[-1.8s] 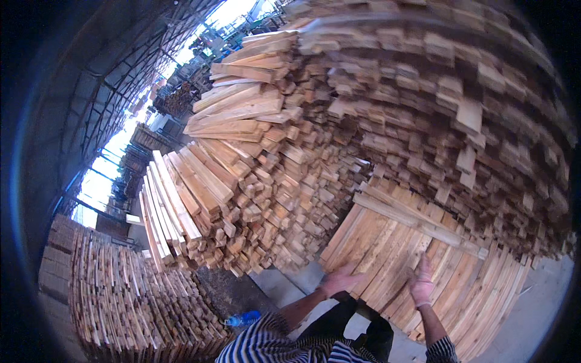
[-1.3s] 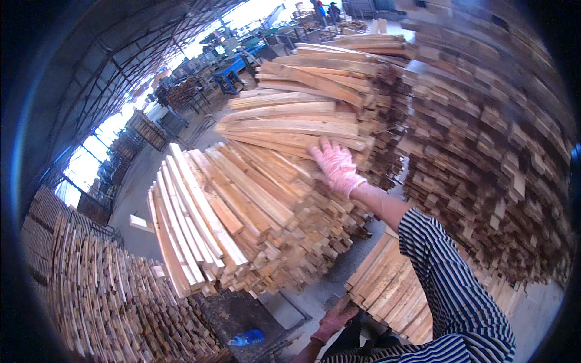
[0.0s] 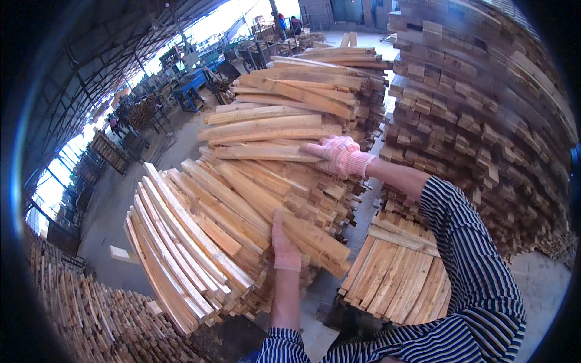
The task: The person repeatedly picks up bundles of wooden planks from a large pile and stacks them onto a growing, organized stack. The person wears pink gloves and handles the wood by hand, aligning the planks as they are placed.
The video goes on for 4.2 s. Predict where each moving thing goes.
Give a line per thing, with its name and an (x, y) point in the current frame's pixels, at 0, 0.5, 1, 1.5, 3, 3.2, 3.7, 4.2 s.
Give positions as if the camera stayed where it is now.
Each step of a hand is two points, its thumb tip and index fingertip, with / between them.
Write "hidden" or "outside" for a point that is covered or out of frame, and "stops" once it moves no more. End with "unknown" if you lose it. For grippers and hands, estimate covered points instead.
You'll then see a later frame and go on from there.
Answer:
reddish wooden plank: (281, 218) (281, 215) (297, 205) (331, 245) (408, 297) (392, 300) (385, 302) (378, 295)
pale wooden plank: (295, 93) (289, 92) (319, 191) (369, 254) (476, 316) (463, 325) (455, 329) (465, 322)
left hand: (274, 212)/(289, 205) (276, 214)/(288, 208) (311, 217)/(323, 211) (330, 235)/(340, 229) (404, 304)/(412, 289) (392, 308)/(397, 297) (395, 303)/(396, 301) (399, 303)/(393, 285)
right hand: (324, 164)/(308, 147) (339, 112)/(327, 101) (362, 251)/(360, 211) (402, 323)/(404, 286) (474, 320)/(476, 312) (461, 326)/(460, 324) (455, 331)/(457, 322) (427, 312)/(434, 295)

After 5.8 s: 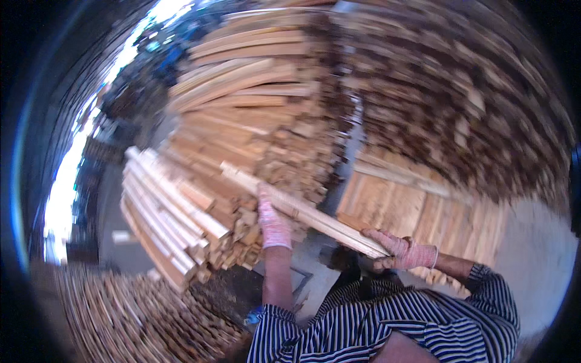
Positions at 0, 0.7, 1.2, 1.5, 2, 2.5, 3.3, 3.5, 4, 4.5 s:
pale wooden plank: (304, 211) (436, 228) (461, 233) (462, 234) (478, 218) (474, 209) (482, 215) stops
long greyish wooden plank: (409, 181) (409, 181) (412, 185) (416, 184) (421, 180) (414, 176) stops
left hand: (270, 187)/(280, 188) (407, 196)/(396, 186) (407, 187)/(414, 172) (408, 184)/(413, 170) (405, 179)/(411, 166) (408, 180)/(408, 167) (238, 280)/(243, 277) (218, 286)/(221, 281) (172, 279)/(186, 268) (151, 243)/(165, 235)
right hand: (377, 264)/(368, 229) (445, 248)/(446, 233) (461, 237)/(464, 228) (461, 238)/(464, 227) (480, 219)/(480, 215) (476, 216)/(478, 202) (364, 251)/(360, 223) (329, 262)/(315, 235) (213, 272)/(202, 235) (154, 236)/(168, 215)

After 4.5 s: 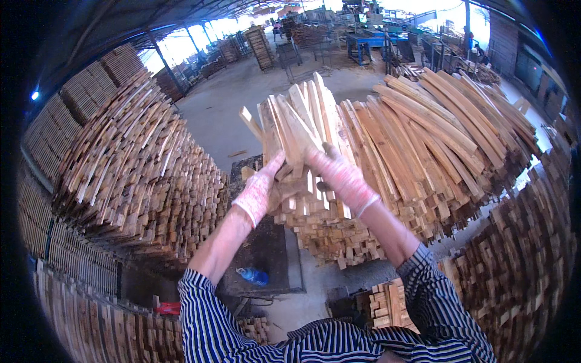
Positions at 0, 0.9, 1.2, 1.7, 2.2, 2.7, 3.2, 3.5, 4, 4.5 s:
bundle of pale planks: (292, 145) (349, 217) (438, 242) (459, 300) outside outside outside hidden hidden hidden
left hand: (281, 155)/(292, 161) (342, 256)/(343, 245) (412, 296)/(419, 281) (438, 313)/(443, 305) outside outside (387, 304)/(387, 291) (392, 268)/(390, 244) (368, 185)/(376, 158) (376, 196)/(382, 160)
right hand: (302, 157)/(314, 152) (357, 283)/(376, 251) (423, 300)/(452, 271) (439, 317)/(460, 311) outside outside outside unknown

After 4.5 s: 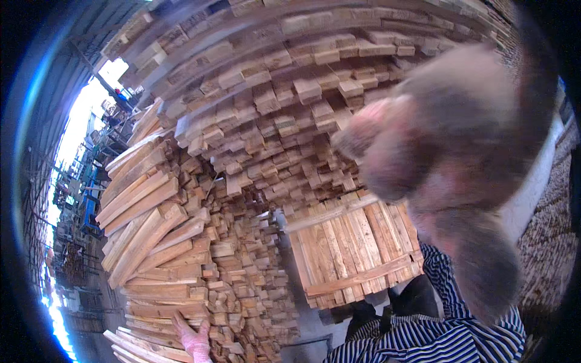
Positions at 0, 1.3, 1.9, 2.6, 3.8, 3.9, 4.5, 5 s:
bundle of orange-brown planks: (136, 198) (136, 198) (136, 198) (136, 198) (146, 224) (158, 240) (73, 189) hidden
left hand: (208, 327)/(173, 315) (216, 357)/(191, 341) (229, 346)/(207, 333) (159, 236)/(169, 249) (191, 263)/(207, 258) (215, 306)/(218, 297) (110, 185)/(137, 195) unknown
right hand: (389, 254)/(406, 40) (367, 260)/(341, 260) (367, 240)/(349, 239) (193, 182)/(205, 164) (169, 218)/(184, 234) (157, 231)/(169, 246) (66, 213)/(105, 202) unknown

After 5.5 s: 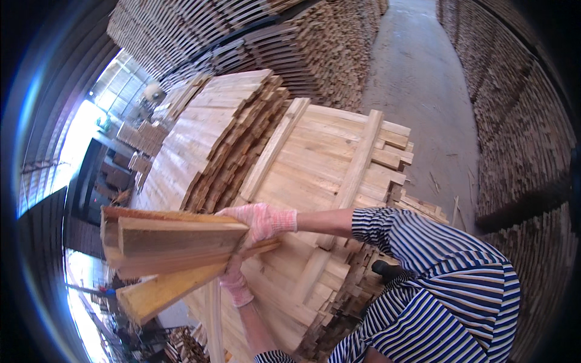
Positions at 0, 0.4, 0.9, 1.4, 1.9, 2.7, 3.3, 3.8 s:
bundle of orange-brown planks: (186, 254) (217, 189) (319, 183) (318, 193) (324, 173) (321, 178) stops
long pale wooden beam: (213, 318) (213, 318) (213, 318) (213, 318) (213, 318) (207, 317) (171, 304) (144, 238)
knotty tan plank: hidden hidden hidden hidden hidden (287, 247) (263, 275) (253, 281)
yellowish wooden plank: hidden hidden hidden (304, 216) (293, 232) (289, 208) (282, 220) (286, 223)
left hand: (230, 257)/(209, 250) (226, 217)/(218, 210) (295, 177)/(306, 177) (290, 199)/(286, 202) (267, 225)/(277, 222) (222, 303)/(206, 301) (189, 311)/(176, 309) (155, 239)/(143, 231)
right hand: (238, 259)/(209, 221) (234, 205)/(224, 175) (310, 161)/(313, 158) (307, 174)/(309, 165) (308, 195)/(298, 183) (289, 226)/(268, 204) (247, 278)/(239, 266) (287, 241)/(279, 211)

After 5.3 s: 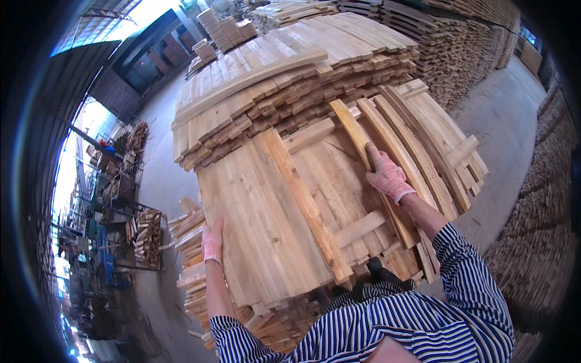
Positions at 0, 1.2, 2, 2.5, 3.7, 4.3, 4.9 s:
yellowish wooden plank: (374, 163) (374, 157) (378, 159) (378, 164) (320, 187) (315, 186) (315, 186)
orange-brown wooden plank: (372, 170) (372, 170) (372, 170) (372, 170) (372, 170) (341, 177) (331, 189)
left hand: (219, 218)/(211, 220) (212, 229)/(207, 229) (210, 224)/(204, 227) (212, 224)/(210, 229) (219, 217)/(212, 219) stops
right hand: (370, 174)/(370, 146) (371, 179)/(374, 149) (368, 181)/(368, 152) (368, 177)/(369, 148) (309, 184)/(311, 168) (336, 174)/(339, 158) (319, 177)/(322, 163)

